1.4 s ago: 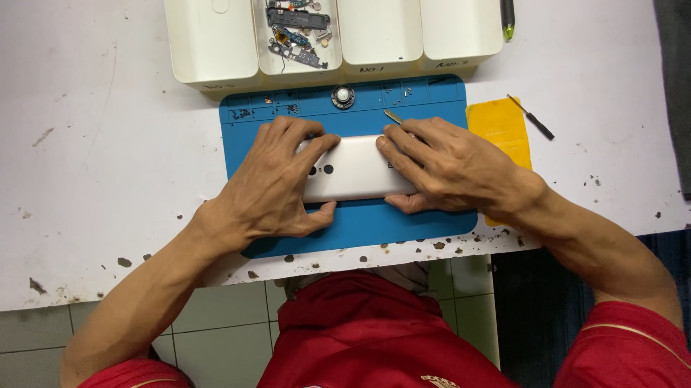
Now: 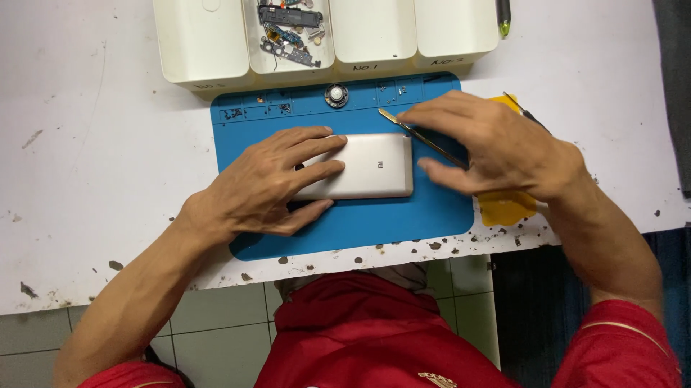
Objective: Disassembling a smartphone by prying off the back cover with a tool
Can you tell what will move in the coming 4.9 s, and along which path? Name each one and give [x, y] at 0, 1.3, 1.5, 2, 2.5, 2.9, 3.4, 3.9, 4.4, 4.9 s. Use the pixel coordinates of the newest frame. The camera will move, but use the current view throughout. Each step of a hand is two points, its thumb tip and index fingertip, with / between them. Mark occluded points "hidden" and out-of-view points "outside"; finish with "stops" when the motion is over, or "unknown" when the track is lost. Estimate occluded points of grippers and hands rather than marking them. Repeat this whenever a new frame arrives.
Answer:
thin metal pry tool: [432, 145] [432, 145] [432, 145] [432, 145] [432, 145] [432, 145] [439, 160] [441, 161] [463, 135] [500, 132]
yellow plastic film sheet: [501, 162] [501, 162] [501, 162] [501, 162] [501, 162] [501, 162] [501, 162] [501, 162] [517, 156] [539, 147]
left hand: [329, 202]/[340, 168] [352, 209]/[354, 132] [353, 209]/[354, 132] [352, 208]/[349, 141] [352, 209]/[349, 142] [352, 208]/[345, 152] [352, 209]/[346, 145] [352, 209]/[345, 146] stops
right hand: [423, 163]/[399, 116] [389, 163]/[392, 133] [385, 185]/[391, 134] [383, 185]/[395, 136] [382, 185]/[394, 137] [384, 183]/[393, 141] [439, 155]/[427, 145] [424, 151]/[424, 143] [451, 140]/[441, 103] [490, 133]/[475, 120]

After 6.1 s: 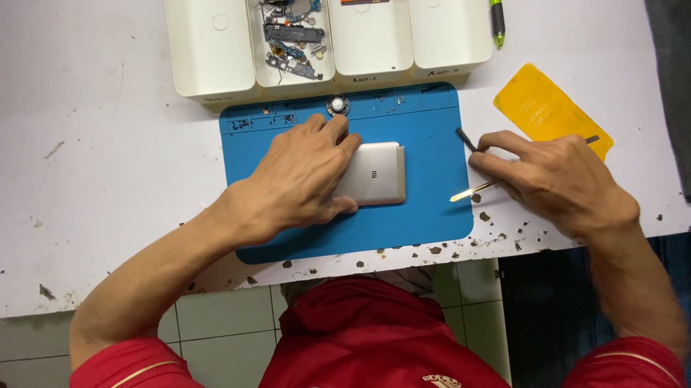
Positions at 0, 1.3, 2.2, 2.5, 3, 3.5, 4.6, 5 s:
thin metal pry tool: [523, 170] [468, 157] [495, 125] [560, 89] [480, 140] [473, 137] [465, 152] [465, 152]
right hand: [491, 165]/[476, 155] [446, 166]/[433, 147] [475, 131]/[460, 107] [573, 71]/[593, 60] [490, 150]/[470, 124] [467, 146]/[460, 132] [446, 156]/[444, 147] [449, 155]/[449, 150]

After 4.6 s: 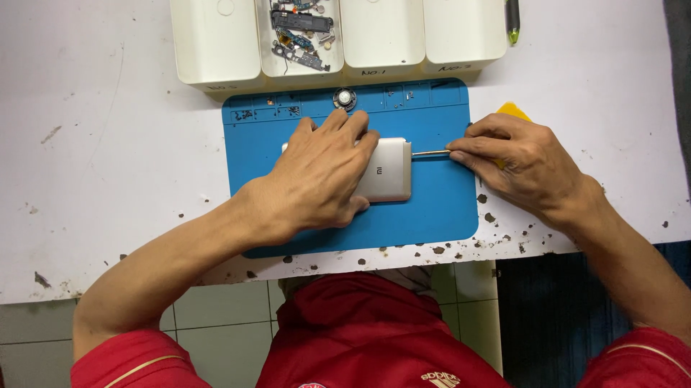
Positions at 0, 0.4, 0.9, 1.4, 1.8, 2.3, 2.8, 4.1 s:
thin metal pry tool: [473, 152] [473, 151] [475, 159] [475, 168] [476, 168] [476, 168] [476, 172] [459, 211]
left hand: [367, 209]/[362, 150] [362, 208]/[361, 153] [362, 208]/[363, 149] [363, 208]/[365, 147] [362, 209]/[362, 150] [360, 205]/[363, 151] [360, 203]/[380, 140] [363, 205]/[365, 148]
right hand: [453, 155]/[451, 145] [457, 154]/[457, 149] [458, 165]/[457, 155] [457, 172]/[456, 164] [463, 178]/[459, 165] [469, 175]/[464, 164] [460, 180]/[461, 165] [452, 212]/[455, 204]

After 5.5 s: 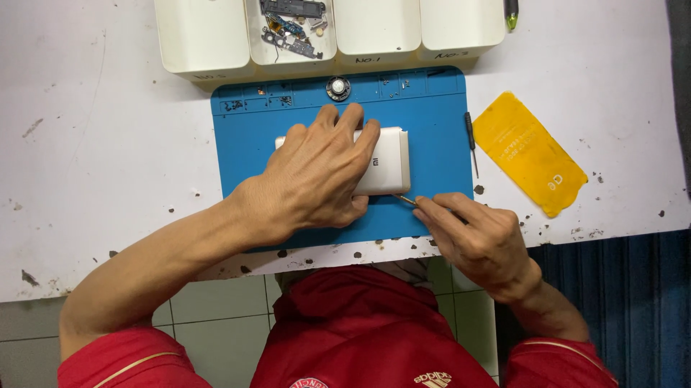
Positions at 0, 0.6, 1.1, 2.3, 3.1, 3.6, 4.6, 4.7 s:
thin metal pry tool: [437, 218] [427, 219] [429, 216] [391, 224] [390, 229] [391, 226] [396, 218] [397, 218]
left hand: [359, 194]/[361, 139] [359, 196]/[361, 140] [360, 198]/[364, 138] [311, 203]/[330, 135] [309, 205]/[323, 144] [312, 204]/[326, 141] stops
right hand: [416, 213]/[419, 202] [407, 218]/[408, 206] [411, 217]/[411, 206] [377, 223]/[379, 214] [372, 222]/[375, 214] [374, 223]/[373, 213] [381, 223]/[387, 217] [380, 222]/[390, 217]

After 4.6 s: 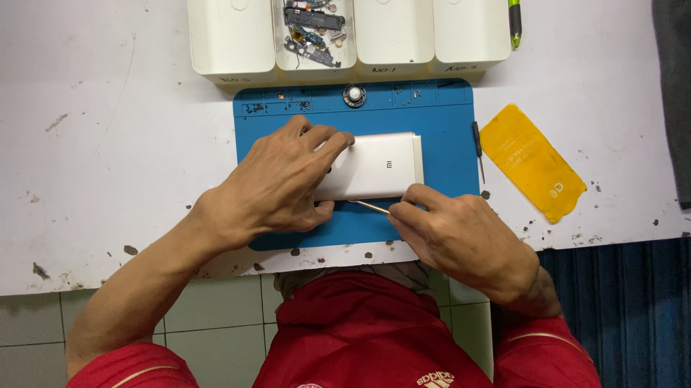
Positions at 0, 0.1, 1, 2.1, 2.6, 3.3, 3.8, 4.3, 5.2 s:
thin metal pry tool: [408, 219] [408, 219] [476, 158] hidden hidden [452, 172] [456, 175] [412, 233] [391, 223]
left hand: [328, 205]/[346, 142] [326, 204]/[346, 143] [327, 204]/[339, 146] [324, 204]/[332, 155] [331, 203]/[346, 140] [330, 204]/[346, 140] [333, 204]/[347, 135] stops
right hand: [393, 223]/[399, 218] [392, 222]/[402, 218] [468, 160]/[476, 149] [360, 203]/[350, 148] [361, 200]/[347, 151] [430, 199]/[424, 123] [453, 175]/[451, 169] [402, 236]/[400, 225] [378, 219]/[376, 206]

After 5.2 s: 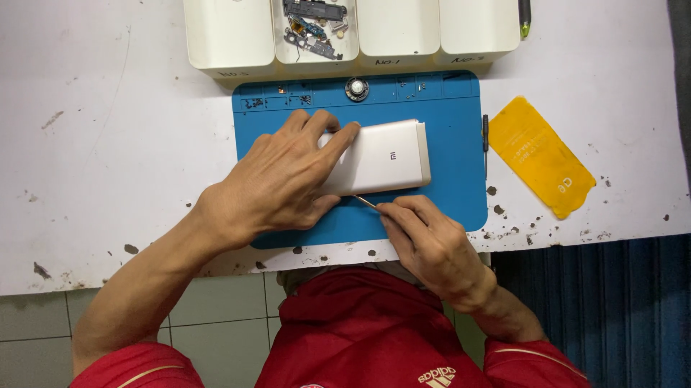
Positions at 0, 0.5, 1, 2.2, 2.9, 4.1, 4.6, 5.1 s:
thin metal pry tool: [397, 221] [387, 221] [386, 220] [400, 228] [489, 170] hidden hidden hidden
left hand: [338, 200]/[355, 130] [337, 201]/[355, 144] [331, 198]/[361, 144] [333, 201]/[353, 140] [315, 205]/[344, 141] [315, 205]/[341, 134] [315, 204]/[335, 132] [313, 204]/[328, 128]
right hand: [383, 217]/[381, 204] [370, 217]/[364, 203] [369, 218]/[362, 205] [390, 234]/[381, 214] [480, 167]/[477, 153] [398, 199]/[384, 124] [396, 197]/[385, 126] [395, 207]/[383, 130]

